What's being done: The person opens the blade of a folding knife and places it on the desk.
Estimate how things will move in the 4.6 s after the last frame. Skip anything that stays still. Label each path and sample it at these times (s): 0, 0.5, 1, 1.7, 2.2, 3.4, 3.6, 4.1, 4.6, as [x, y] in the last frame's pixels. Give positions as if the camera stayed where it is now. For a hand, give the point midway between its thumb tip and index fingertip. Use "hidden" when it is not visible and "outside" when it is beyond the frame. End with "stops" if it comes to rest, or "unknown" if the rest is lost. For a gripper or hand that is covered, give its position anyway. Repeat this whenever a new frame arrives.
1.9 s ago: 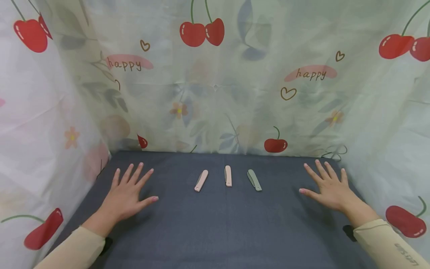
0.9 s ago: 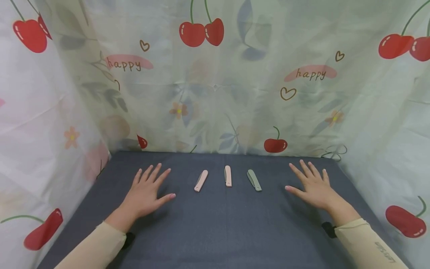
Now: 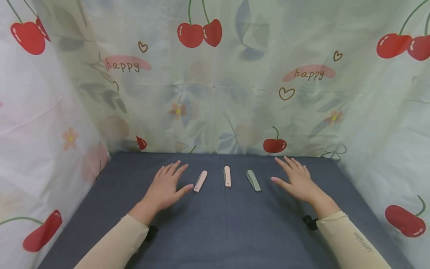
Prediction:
green folding knife: [253, 181] [253, 181] [253, 181] [253, 181] [253, 181] [252, 183] [252, 185] [250, 187] [251, 190]
left hand: [191, 174] [201, 170] [209, 168] [218, 168] [225, 169] [242, 174] [243, 174] [244, 175] [245, 177]

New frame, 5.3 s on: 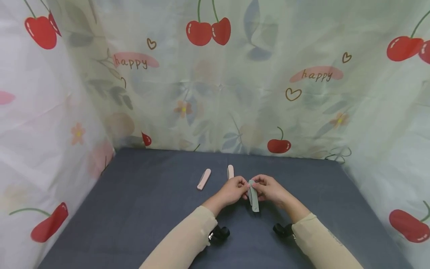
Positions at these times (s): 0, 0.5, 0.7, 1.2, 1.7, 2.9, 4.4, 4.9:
green folding knife: [253, 197] [253, 199] [253, 198] [252, 195] [253, 195] [254, 186] [259, 196] [263, 197]
left hand: [248, 185] [245, 185] [243, 184] [234, 178] [232, 179] [229, 177] [231, 193] [232, 190]
right hand: [249, 181] [250, 182] [253, 182] [261, 184] [263, 186] [266, 180] [269, 190] [275, 192]

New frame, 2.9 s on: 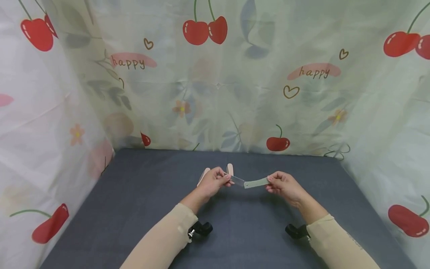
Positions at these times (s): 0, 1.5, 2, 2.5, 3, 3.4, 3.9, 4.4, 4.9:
green folding knife: [252, 184] [258, 196] [261, 196] [264, 197] [263, 198] [261, 197] [268, 203] stops
pink folding knife: [230, 170] [230, 170] [230, 170] [230, 170] [230, 170] [230, 172] [230, 176] [231, 178] [237, 183]
left hand: [228, 175] [231, 192] [231, 188] [227, 175] [228, 171] [228, 172] [228, 177] [229, 177] [234, 181]
right hand: [265, 177] [269, 188] [274, 190] [277, 192] [278, 195] [280, 193] [273, 185] [253, 176] [240, 170]

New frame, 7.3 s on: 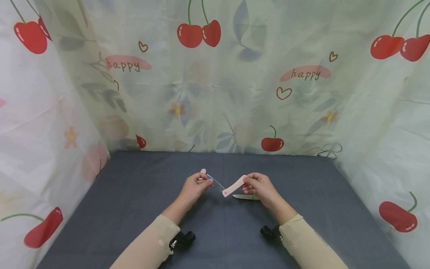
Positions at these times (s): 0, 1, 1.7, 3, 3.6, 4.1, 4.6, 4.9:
pink folding knife: [232, 188] [231, 193] [230, 176] [231, 186] stops
left hand: [211, 179] [208, 183] [205, 174] [209, 186] [205, 181] [198, 174] stops
right hand: [242, 178] [243, 185] [244, 174] [246, 183] [246, 181] [245, 182] [246, 185] [246, 185]

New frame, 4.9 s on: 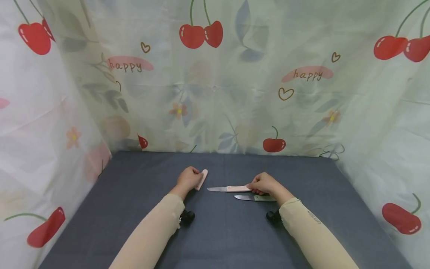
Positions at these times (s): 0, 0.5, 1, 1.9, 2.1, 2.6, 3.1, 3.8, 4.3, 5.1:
pink folding knife: [202, 179] [202, 179] [200, 179] [207, 187] [209, 187] [221, 196] [221, 198] [222, 197] [225, 195] [226, 199]
left hand: [201, 172] [203, 174] [202, 177] [208, 181] [210, 181] [222, 186] [222, 188] [216, 186] [209, 185] [208, 189]
right hand: [248, 186] [249, 187] [251, 184] [237, 180] [232, 179] [224, 178] [225, 180] [227, 180] [234, 181] [232, 186]

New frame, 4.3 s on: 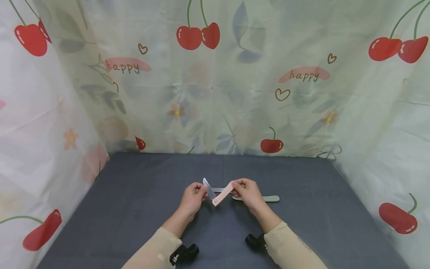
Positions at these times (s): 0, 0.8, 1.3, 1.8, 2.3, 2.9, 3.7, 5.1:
pink folding knife: [222, 195] [222, 200] [221, 206] [221, 203] [220, 191] [219, 183] [219, 190] [205, 195]
left hand: [207, 186] [206, 189] [205, 193] [202, 190] [199, 184] [196, 181] [198, 189] [184, 194]
right hand: [231, 182] [230, 186] [230, 194] [233, 193] [235, 183] [235, 180] [235, 187] [224, 194]

